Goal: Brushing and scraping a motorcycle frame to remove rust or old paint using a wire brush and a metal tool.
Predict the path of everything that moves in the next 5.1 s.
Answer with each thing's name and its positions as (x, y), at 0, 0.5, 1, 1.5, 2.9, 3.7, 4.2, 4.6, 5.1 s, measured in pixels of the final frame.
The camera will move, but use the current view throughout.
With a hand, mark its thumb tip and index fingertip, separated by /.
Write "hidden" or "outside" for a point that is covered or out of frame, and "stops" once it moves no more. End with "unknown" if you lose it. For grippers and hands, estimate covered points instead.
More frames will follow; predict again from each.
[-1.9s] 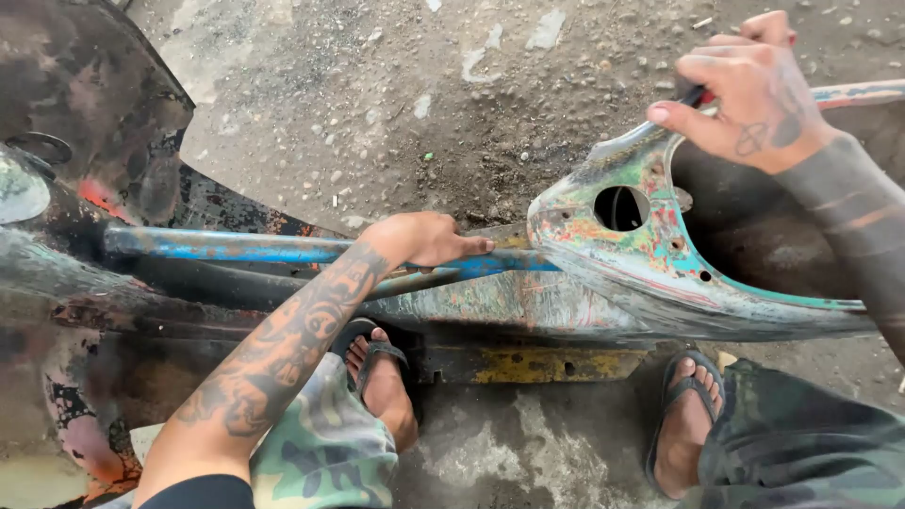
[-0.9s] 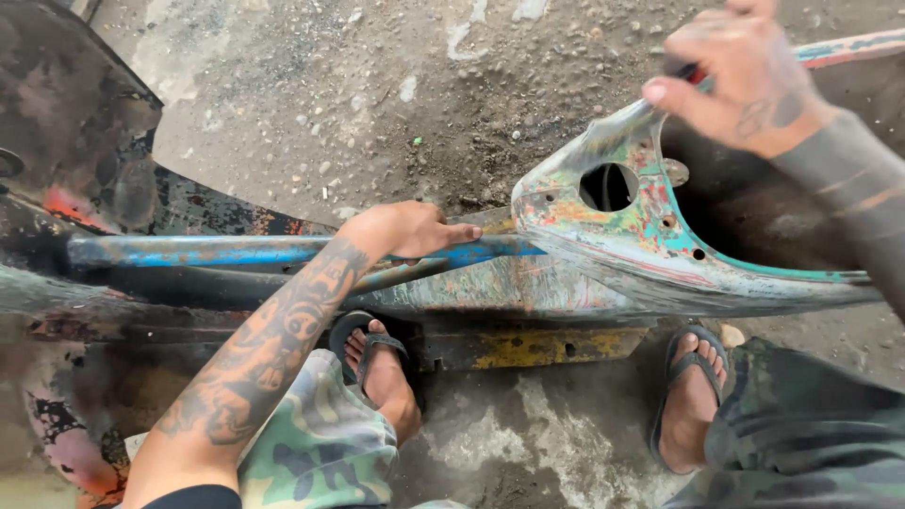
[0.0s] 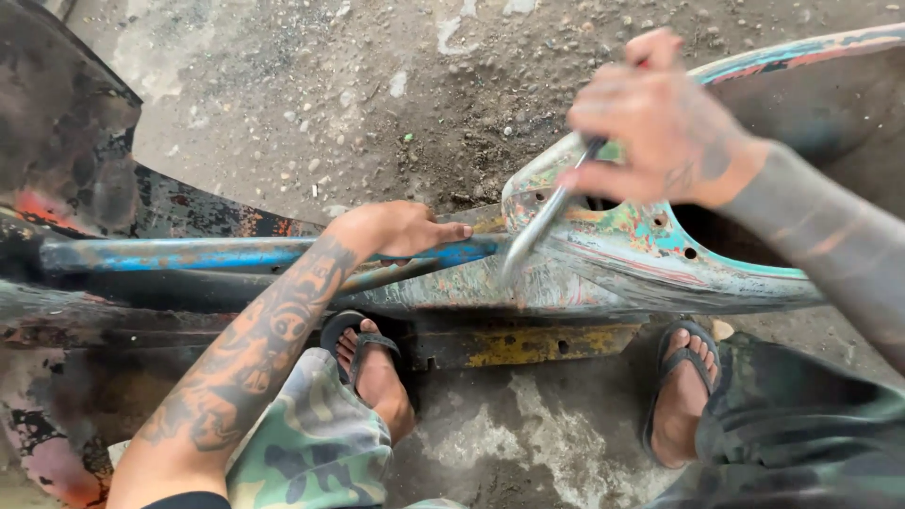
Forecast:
wire brush with red and black handle: (583, 161) (572, 180) (584, 173) (574, 175) (612, 116) (644, 101) (611, 125) (595, 111) (590, 100)
left hand: (476, 229)/(419, 250) (475, 230)/(414, 251) (477, 230)/(416, 250) (475, 231)/(413, 257) (468, 232)/(419, 251) (425, 231)/(441, 236) (469, 230)/(416, 252) (463, 229)/(411, 248) (463, 231)/(419, 243)
right hand: (558, 194)/(614, 152) (550, 207)/(604, 162) (558, 199)/(613, 161) (541, 211)/(598, 165) (583, 130)/(633, 99) (616, 105)/(673, 82) (579, 141)/(636, 118) (564, 128)/(620, 98) (556, 112)/(615, 89)

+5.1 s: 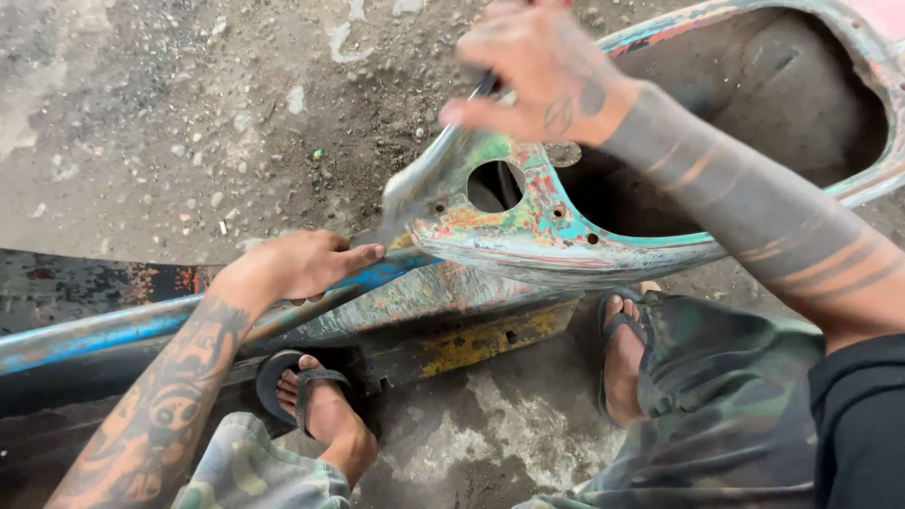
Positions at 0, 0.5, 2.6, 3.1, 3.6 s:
wire brush with red and black handle: (472, 105) (491, 76) (526, 90) (541, 68) (540, 69)
left hand: (380, 254)/(338, 272) (384, 248)/(330, 280) (388, 251)/(337, 286) stops
right hand: (441, 122)/(494, 90) (453, 101)/(518, 71) (505, 95)/(569, 66) (516, 84)/(571, 58) (526, 73)/(567, 46)

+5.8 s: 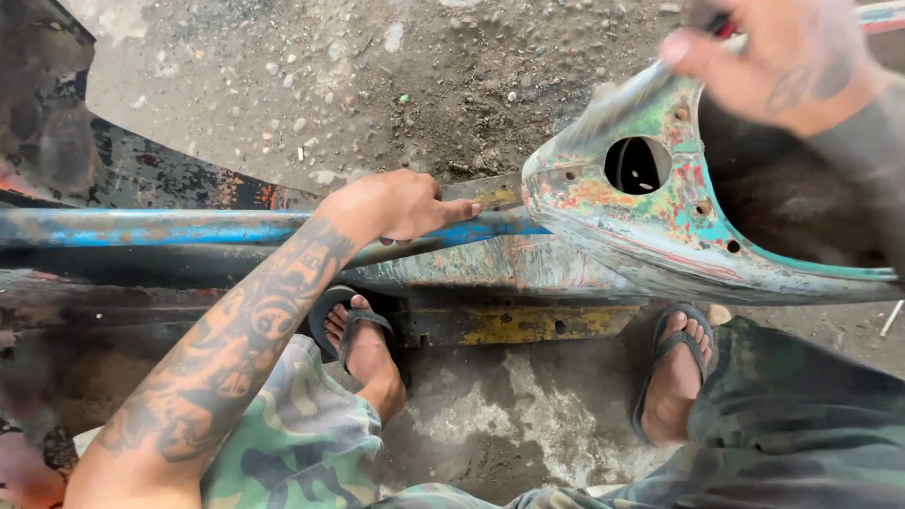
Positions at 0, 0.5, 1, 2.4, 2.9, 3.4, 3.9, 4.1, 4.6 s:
wire brush with red and black handle: hidden hidden hidden (632, 130) (597, 164) (609, 175) (634, 183) (691, 122) (676, 208)
left hand: (485, 207)/(413, 230) (449, 207)/(462, 216) (485, 205)/(416, 231) (478, 199)/(426, 220) (465, 206)/(417, 231) (462, 204)/(408, 230) (464, 206)/(411, 228) (426, 217)/(438, 213) (409, 212)/(449, 209)

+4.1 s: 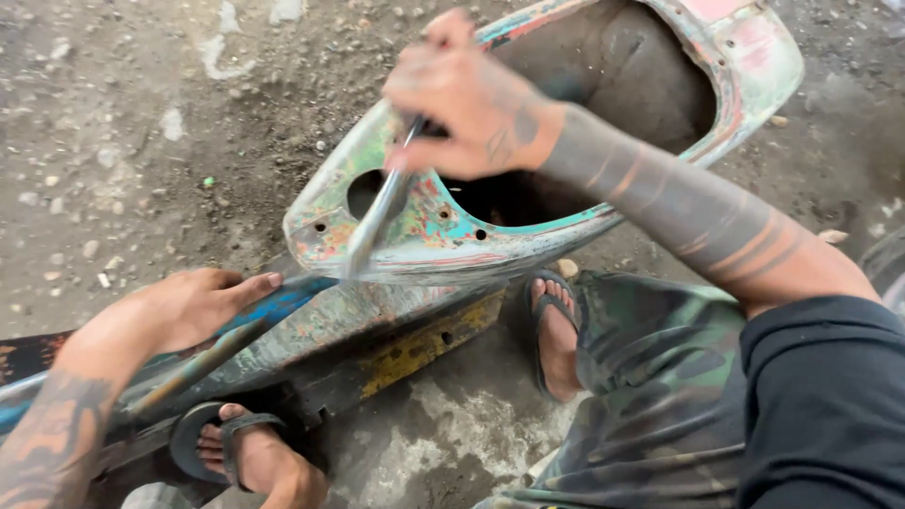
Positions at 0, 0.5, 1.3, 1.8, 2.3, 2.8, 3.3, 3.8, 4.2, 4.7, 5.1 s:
wire brush with red and black handle: (404, 150) (414, 227) (421, 86) (433, 41) (414, 47) (385, 64) (354, 103) (374, 116) (377, 198) (396, 239) (429, 144)
left hand: (249, 302)/(264, 292) (234, 303)/(280, 282) (240, 302)/(271, 287) (276, 279)/(251, 301) (231, 302)/(282, 275) (276, 277)/(238, 307) (278, 274)/(229, 317) (278, 274)/(225, 319) (279, 274)/(235, 315) (278, 277)/(244, 313) (279, 275)/(230, 316)
right hand: (384, 171)/(426, 126) (392, 269)/(418, 198) (382, 103)/(445, 68) (402, 45)/(456, 27) (378, 57)/(439, 38) (355, 76)/(398, 47) (326, 116)/(367, 77) (349, 133)/(395, 92) (357, 216)/(397, 162) (379, 261)/(408, 196) (408, 170)/(446, 129)

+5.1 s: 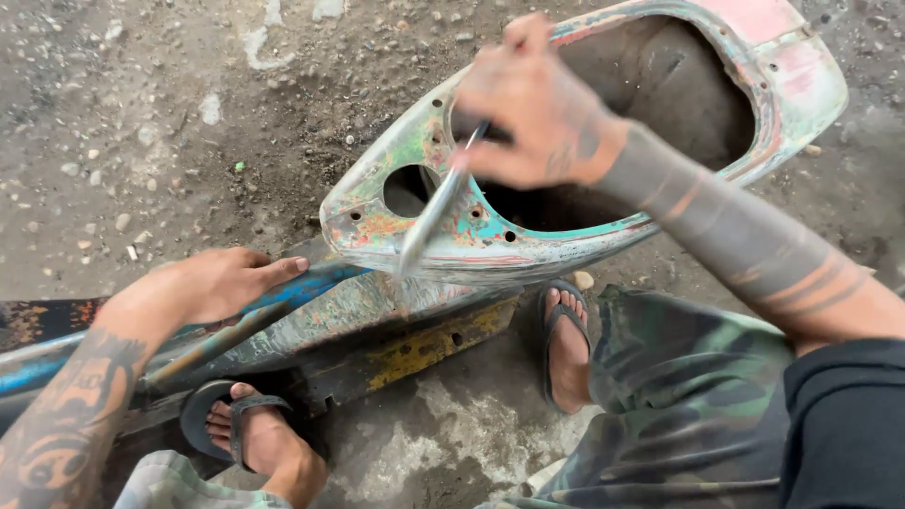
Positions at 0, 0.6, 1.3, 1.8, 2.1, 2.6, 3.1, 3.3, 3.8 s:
wire brush with red and black handle: (470, 147) (461, 194) (472, 196) (479, 192) (488, 174) (496, 169) (491, 149) (465, 186) (435, 203)
left hand: (307, 262)/(255, 298) (278, 279)/(303, 267) (254, 286)/(300, 266) (260, 283)/(299, 269) (296, 274)/(285, 280) (292, 275)/(285, 279) (301, 264)/(277, 285) (268, 286)/(301, 265) (306, 260)/(264, 297)
right hand: (447, 170)/(486, 133) (447, 214)/(477, 162) (452, 224)/(481, 169) (457, 221)/(488, 168) (469, 199)/(509, 155) (478, 194)/(514, 149) (470, 172)/(505, 137) (449, 216)/(473, 162) (411, 240)/(447, 178)

